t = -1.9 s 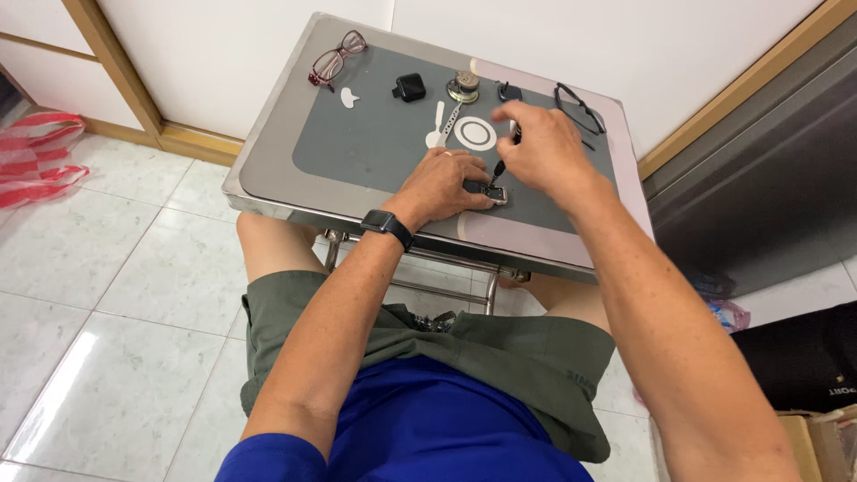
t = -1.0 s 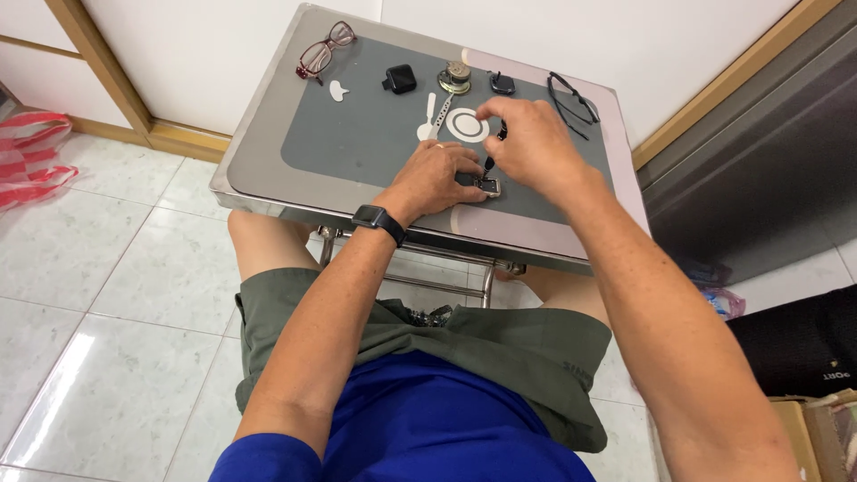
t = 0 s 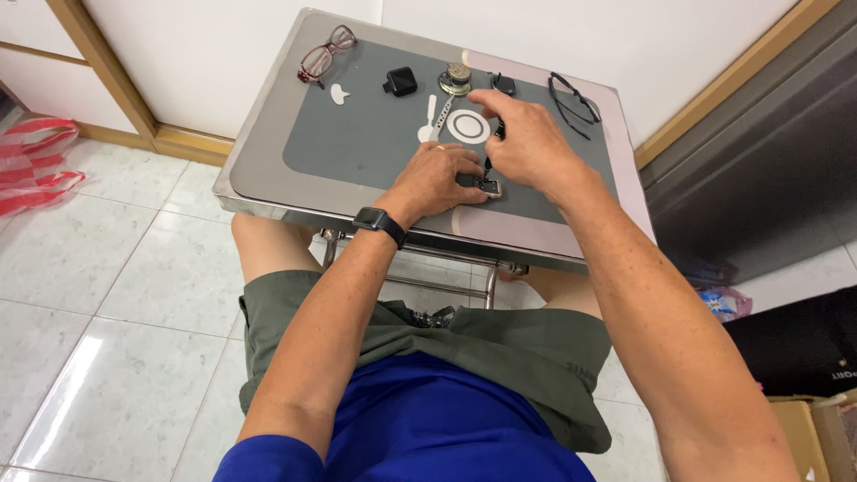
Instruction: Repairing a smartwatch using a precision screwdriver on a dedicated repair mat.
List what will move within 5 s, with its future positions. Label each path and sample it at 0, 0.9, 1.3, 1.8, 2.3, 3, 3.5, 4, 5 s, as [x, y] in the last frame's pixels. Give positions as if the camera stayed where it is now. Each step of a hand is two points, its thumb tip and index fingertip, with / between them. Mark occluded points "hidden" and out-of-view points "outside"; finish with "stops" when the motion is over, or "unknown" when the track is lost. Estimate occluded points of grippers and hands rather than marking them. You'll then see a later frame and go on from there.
right hand: [492, 141]/[467, 104] [497, 138]/[498, 144] [491, 133]/[480, 116] [499, 141]/[475, 102] [497, 133]/[486, 115] [495, 131]/[489, 119] [497, 135]/[480, 107] stops

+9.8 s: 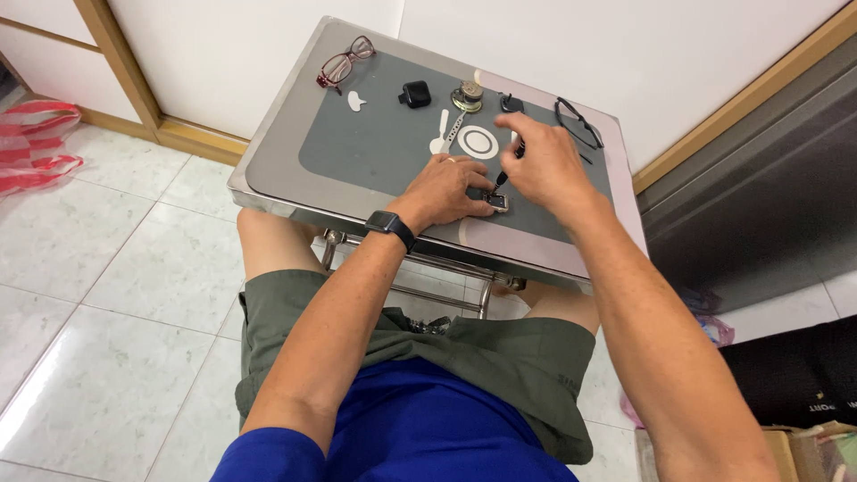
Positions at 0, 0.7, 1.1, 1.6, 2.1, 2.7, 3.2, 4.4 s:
black precision screwdriver: [508, 170] [509, 169] [507, 170] [505, 169] [509, 169] [514, 160] [517, 133] [524, 70]
left hand: [494, 212]/[494, 189] [493, 211]/[493, 188] [492, 211]/[493, 189] [494, 211]/[494, 189] [493, 211]/[493, 189] [491, 207]/[492, 187] [494, 196]/[496, 173] [505, 192]/[500, 182]
right hand: [509, 156]/[496, 129] [508, 152]/[500, 118] [511, 154]/[498, 121] [508, 156]/[491, 126] [508, 150]/[501, 126] [514, 153]/[498, 126] [508, 142]/[488, 106] [529, 55]/[544, 33]

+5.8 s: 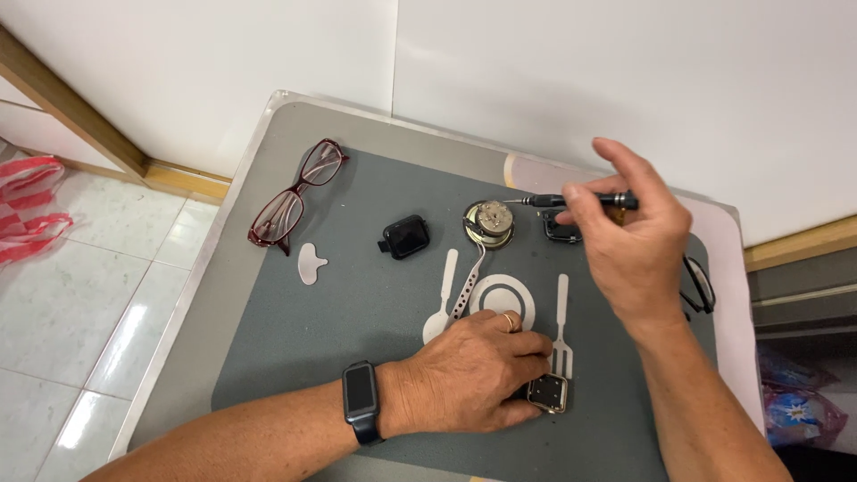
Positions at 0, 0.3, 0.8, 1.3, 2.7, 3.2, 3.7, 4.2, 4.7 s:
black precision screwdriver: [573, 201] [571, 202] [571, 202] [570, 203] [571, 207] [602, 228] [630, 357] [620, 363] [621, 364]
right hand: [574, 187]/[598, 145] [571, 189]/[590, 149] [570, 191]/[588, 148] [570, 190]/[587, 150] [573, 190]/[588, 151] [606, 208]/[627, 172] [642, 334]/[646, 294] [625, 343]/[629, 298] [624, 345]/[628, 302]

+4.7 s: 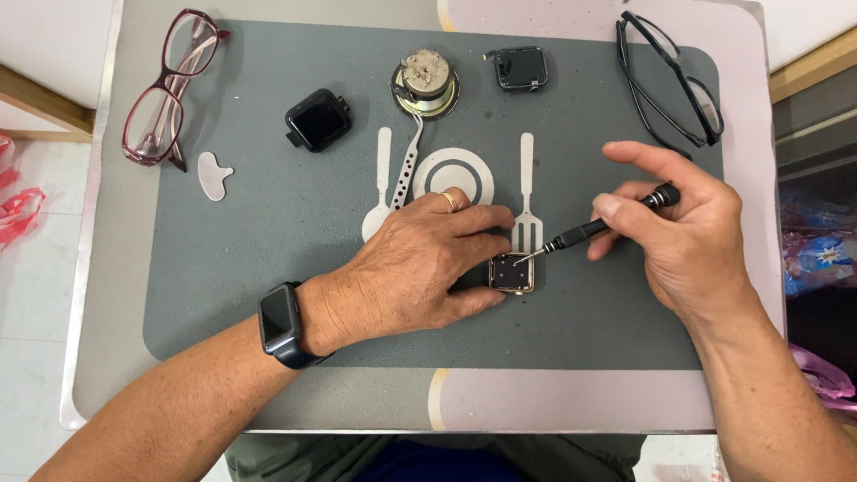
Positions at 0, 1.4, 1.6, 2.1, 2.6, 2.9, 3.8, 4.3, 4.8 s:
black precision screwdriver: [597, 226] [599, 226] [599, 228] [604, 230] [599, 249] [555, 258] [540, 261] [541, 250] [540, 241]
right hand: [599, 203]/[604, 151] [600, 206]/[608, 152] [600, 207]/[609, 153] [605, 210]/[614, 155] [604, 234]/[623, 175] [547, 254]/[521, 203] [528, 240]/[484, 199] [522, 245]/[478, 206] [528, 236]/[481, 198]

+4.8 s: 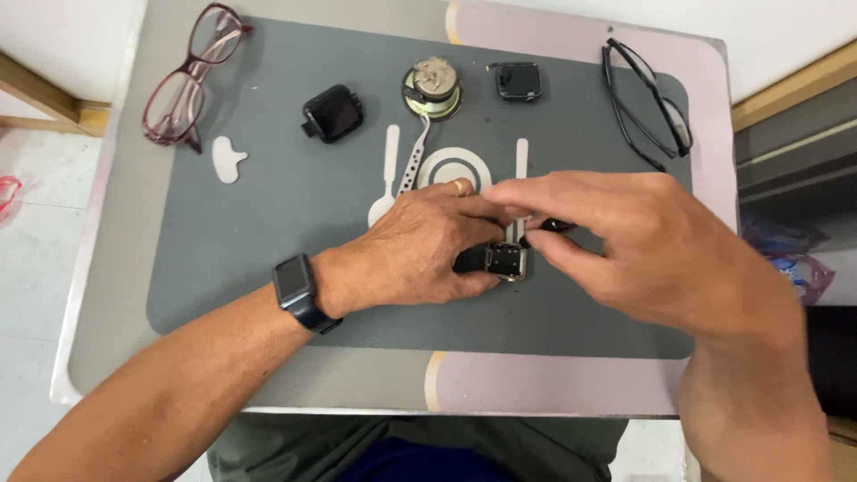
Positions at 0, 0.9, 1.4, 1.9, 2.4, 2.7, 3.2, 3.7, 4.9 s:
black precision screwdriver: [542, 232] [528, 207] [546, 208] [550, 209] [524, 220] [537, 222] [551, 211] [538, 223] [548, 216]
left hand: [496, 278]/[495, 254] [490, 267]/[495, 231] [492, 265]/[493, 225] [494, 268]/[494, 231] [497, 264]/[490, 234] [497, 264]/[495, 231] [496, 265]/[497, 229] [497, 265]/[496, 229] [496, 264]/[480, 242]
right hand: [531, 228]/[491, 191] [518, 194]/[509, 192] [533, 208]/[500, 176] [531, 189]/[529, 147] [535, 217]/[492, 177] [537, 216]/[500, 164] [535, 197]/[522, 154] [541, 219]/[510, 171] [552, 205]/[526, 144]

